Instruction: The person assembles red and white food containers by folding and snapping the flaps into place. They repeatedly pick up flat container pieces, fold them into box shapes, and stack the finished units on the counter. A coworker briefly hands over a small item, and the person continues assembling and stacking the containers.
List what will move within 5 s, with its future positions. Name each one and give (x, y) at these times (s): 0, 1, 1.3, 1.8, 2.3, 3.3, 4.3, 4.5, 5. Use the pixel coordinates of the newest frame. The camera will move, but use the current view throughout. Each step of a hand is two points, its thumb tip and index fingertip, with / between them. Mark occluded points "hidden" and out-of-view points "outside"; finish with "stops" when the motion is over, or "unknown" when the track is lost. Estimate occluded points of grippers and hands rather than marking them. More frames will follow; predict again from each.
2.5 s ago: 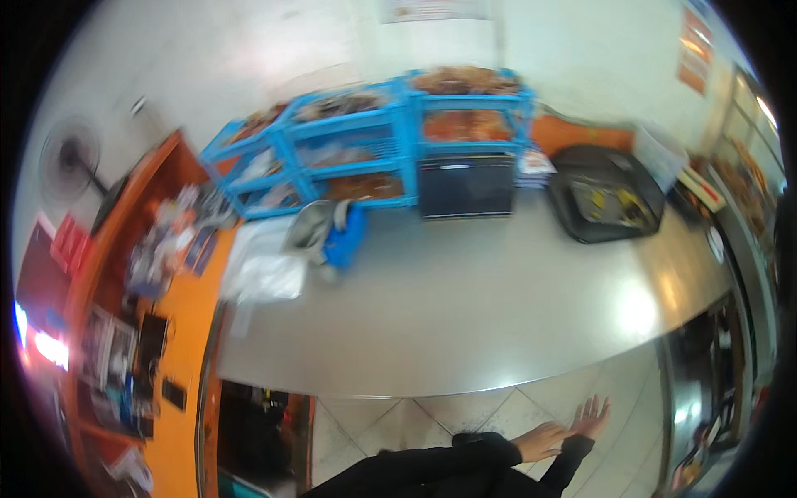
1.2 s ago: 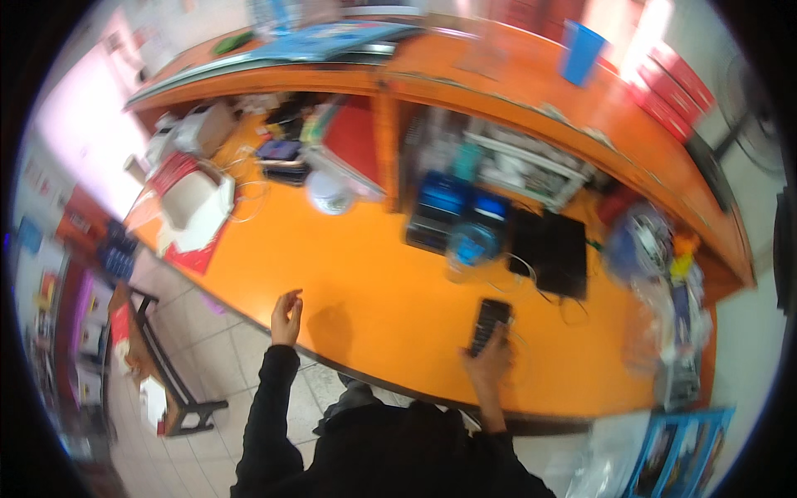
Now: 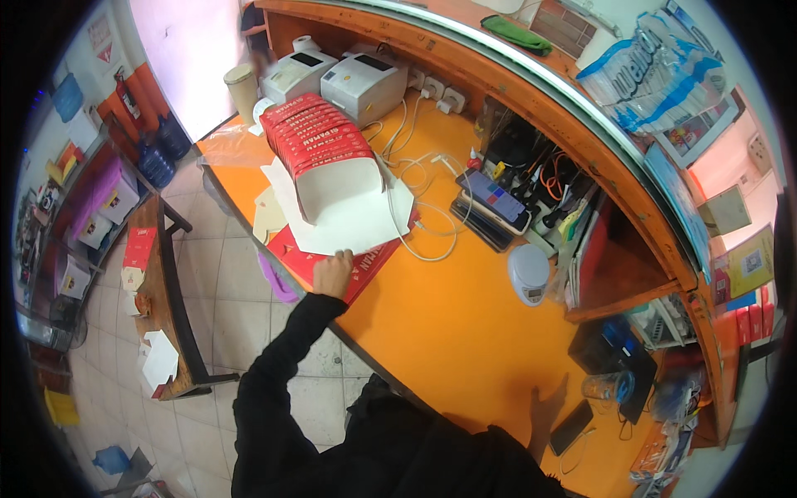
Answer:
black smartphone: (572, 427) (572, 427) (572, 427) (572, 427) (572, 427) (576, 441) (589, 431) (588, 427) (582, 424)
red and white paper food container: (355, 268) (533, 423) (576, 407) (610, 389) (564, 362) (487, 300) (465, 302) stops
left hand: (345, 259)/(342, 263) (445, 395)/(457, 369) (519, 359)/(528, 354) (577, 393)/(589, 369) (544, 389)/(549, 364) (494, 377)/(505, 354) (575, 444)/(574, 408) (574, 436)/(573, 402) (567, 430)/(569, 398)
right hand: (534, 389)/(567, 372) (561, 407)/(550, 397) (535, 453)/(543, 451) (591, 424)/(606, 415) (561, 419)/(589, 400) (544, 454)/(582, 452) (545, 454)/(587, 442) (538, 462)/(576, 442) (545, 457)/(565, 443)

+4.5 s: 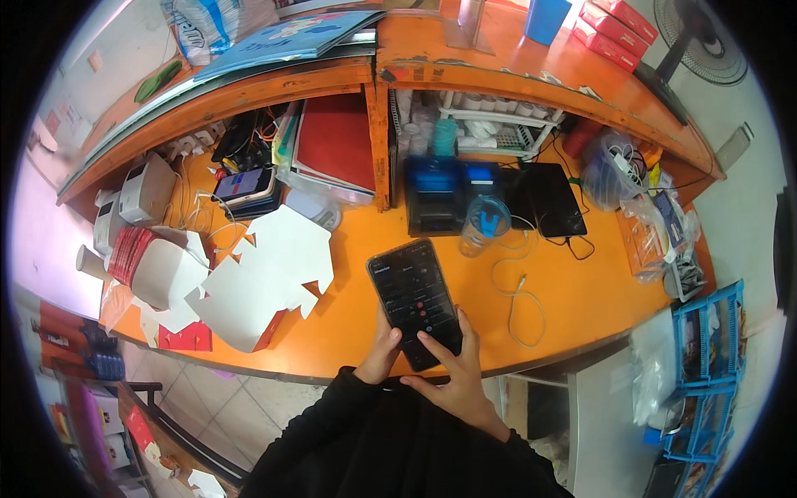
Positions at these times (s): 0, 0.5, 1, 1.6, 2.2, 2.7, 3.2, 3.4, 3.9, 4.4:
black smartphone: (415, 305) (398, 307) (385, 307) (397, 306) (409, 324) stops
red and white paper food container: (264, 279) (264, 279) (264, 279) (264, 279) (288, 273) (304, 301) (268, 304) (254, 293) (242, 283) (213, 252)
left hand: (395, 328)/(404, 286) (367, 329)/(386, 287) (352, 326)/(376, 288) (343, 332)/(326, 292) (276, 342)/(274, 337) (328, 339)/(329, 328) (263, 267)/(280, 267) (222, 264)/(258, 252) (246, 302)/(235, 275) (203, 286)/(189, 255)
right hand: (406, 374)/(423, 329) (407, 365)/(418, 336) (395, 366)/(432, 329) (399, 348)/(427, 305) (403, 353)/(422, 317) (325, 357)/(345, 304) (324, 383)/(315, 317) (317, 365)/(303, 336) (297, 368)/(277, 350) (289, 335)/(278, 330)

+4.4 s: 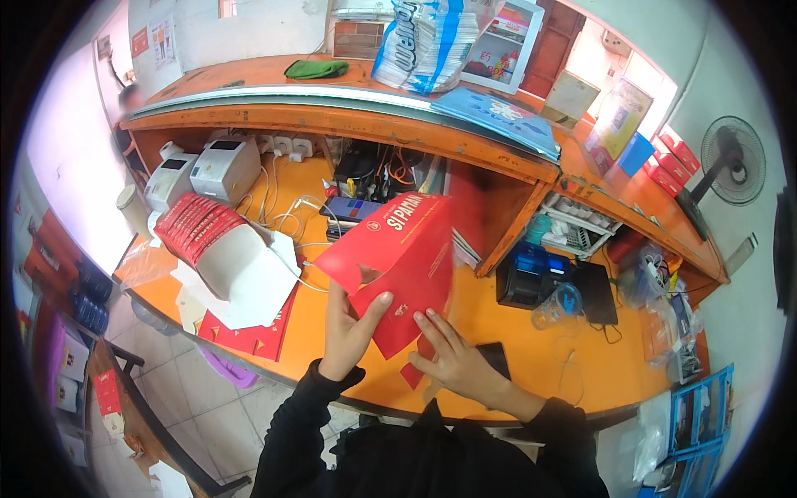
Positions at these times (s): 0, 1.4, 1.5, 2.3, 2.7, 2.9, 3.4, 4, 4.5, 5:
red and white paper food container: (398, 268) (433, 290) (422, 283) (378, 290) (393, 307) (415, 353) (435, 422) (439, 270) (461, 249) (471, 256)
left hand: (384, 297)/(365, 261) (447, 318)/(458, 295) (443, 318)/(454, 297) (430, 319)/(440, 297) (422, 344)/(419, 288) (361, 309)/(345, 258) (387, 390)/(396, 370) (397, 298)/(368, 268) (424, 319)/(379, 271) (421, 316)/(377, 293)
right hand: (426, 362)/(419, 356) (453, 327)/(463, 303) (451, 326)/(463, 301) (439, 338)/(443, 330) (447, 302)/(471, 229) (469, 313)/(473, 261) (476, 381)/(467, 364) (433, 356)/(423, 341) (456, 326)/(452, 319) (468, 331)/(469, 326)

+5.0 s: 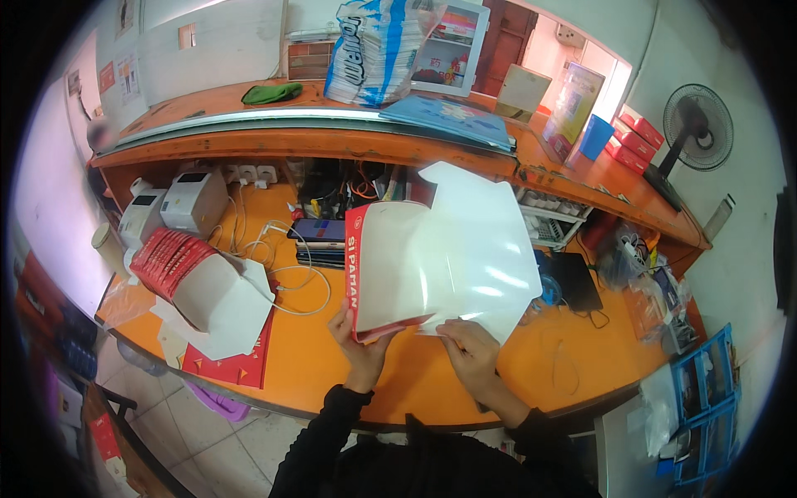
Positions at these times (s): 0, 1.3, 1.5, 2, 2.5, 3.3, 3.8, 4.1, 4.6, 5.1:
red and white paper food container: (438, 259) (446, 250) (437, 248) (440, 242) (446, 232) (444, 217) (453, 240) (419, 312) (392, 342) (379, 356)
left hand: (396, 326)/(348, 307) (394, 331)/(356, 307) (385, 331)/(350, 307) (396, 337)/(363, 318) (399, 332)/(366, 307) (394, 383)/(327, 363) (393, 326)/(385, 303) (426, 349)/(426, 346) (419, 335)/(419, 322) (413, 339)/(412, 320)
right hand: (444, 335)/(444, 329) (444, 330)/(441, 326) (442, 332)/(436, 330) (445, 330)/(444, 326) (450, 323)/(446, 319) (454, 346)/(452, 350) (466, 335)/(456, 332) (449, 331)/(447, 321) (429, 341)/(424, 316) (427, 339)/(425, 324)

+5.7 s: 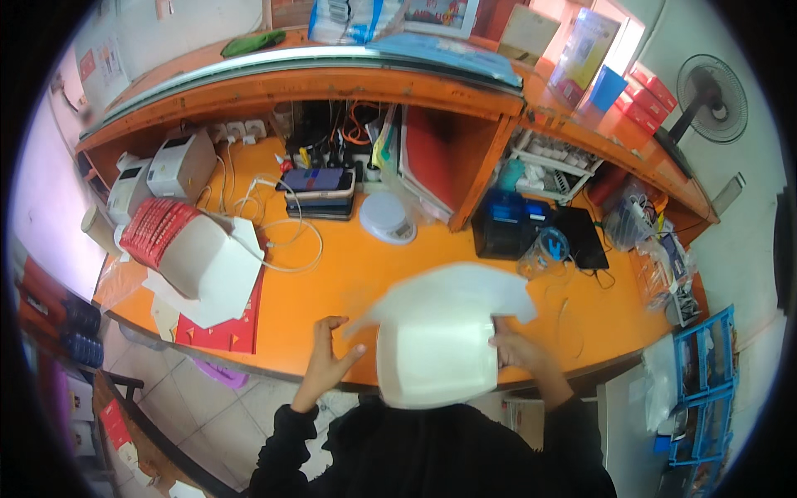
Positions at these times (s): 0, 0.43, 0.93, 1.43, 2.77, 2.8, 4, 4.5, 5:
red and white paper food container: (440, 337) (428, 377) (365, 316) (389, 308) (367, 271) (362, 272) (301, 291) (287, 292) (292, 296)
stack of nested red food containers: (187, 255) (187, 255) (187, 255) (191, 250) (212, 318) (212, 319) (216, 293) stops
left hand: (364, 348)/(353, 315) (373, 379)/(383, 368) (306, 318)/(318, 319) (173, 255)/(165, 230) (194, 347)/(183, 318) (194, 347)/(184, 319) (258, 344)/(237, 310) stops
right hand: (486, 340)/(483, 312) (464, 377)/(449, 372) (424, 371)/(390, 374) (415, 366)/(395, 357) (329, 333)/(312, 319) (328, 334)/(314, 322) (297, 341)/(279, 327) (262, 335)/(256, 319) (270, 347)/(267, 336)

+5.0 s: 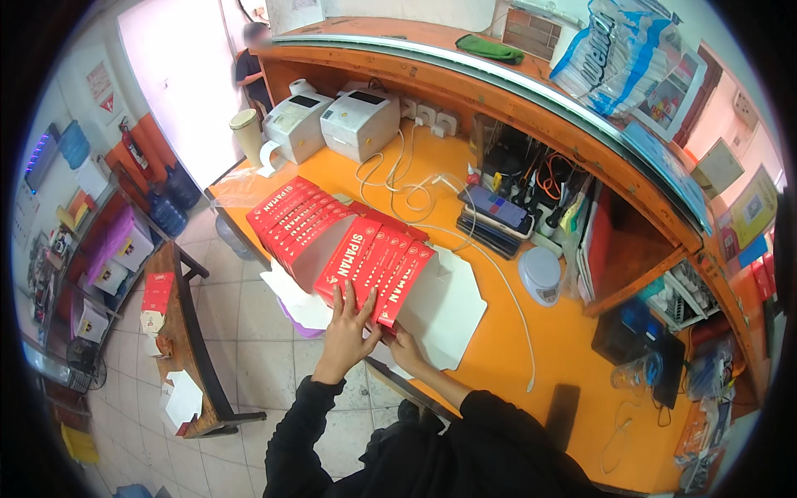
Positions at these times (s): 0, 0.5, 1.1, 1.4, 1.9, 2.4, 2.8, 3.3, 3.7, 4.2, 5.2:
red and white paper food container: (426, 299) (431, 294) (520, 382) (515, 352) (508, 344) (507, 342) (506, 344) (506, 336) (509, 324) (505, 319) (503, 305)
stack of nested red food containers: (367, 265) (367, 265) (463, 352) (457, 322) (453, 312) (448, 309) (449, 306) (452, 303) (450, 291) (447, 287) (441, 274)
stack of nested red food containers: (295, 220) (294, 215) (394, 266) (392, 265) (389, 262) (385, 260) (386, 261) (385, 260) (378, 256) (377, 257) (371, 252)
left hand: (379, 325)/(376, 289) (293, 255)/(294, 227) (399, 331)/(395, 292) (392, 340)/(400, 299) (394, 335)/(399, 298) (393, 329)/(397, 300) (389, 324)/(396, 297) (397, 334)/(398, 299) (399, 329)/(398, 296) (399, 324)/(398, 298) (394, 315)/(387, 290)
right hand: (379, 331)/(381, 320) (372, 323)/(377, 301) (461, 408)/(472, 395) (453, 380)/(462, 368) (452, 369)/(461, 359) (444, 366)/(453, 355) (441, 361)/(444, 349) (444, 352)/(449, 338) (446, 341)/(449, 325) (443, 337)/(451, 322) (429, 317)/(442, 300)

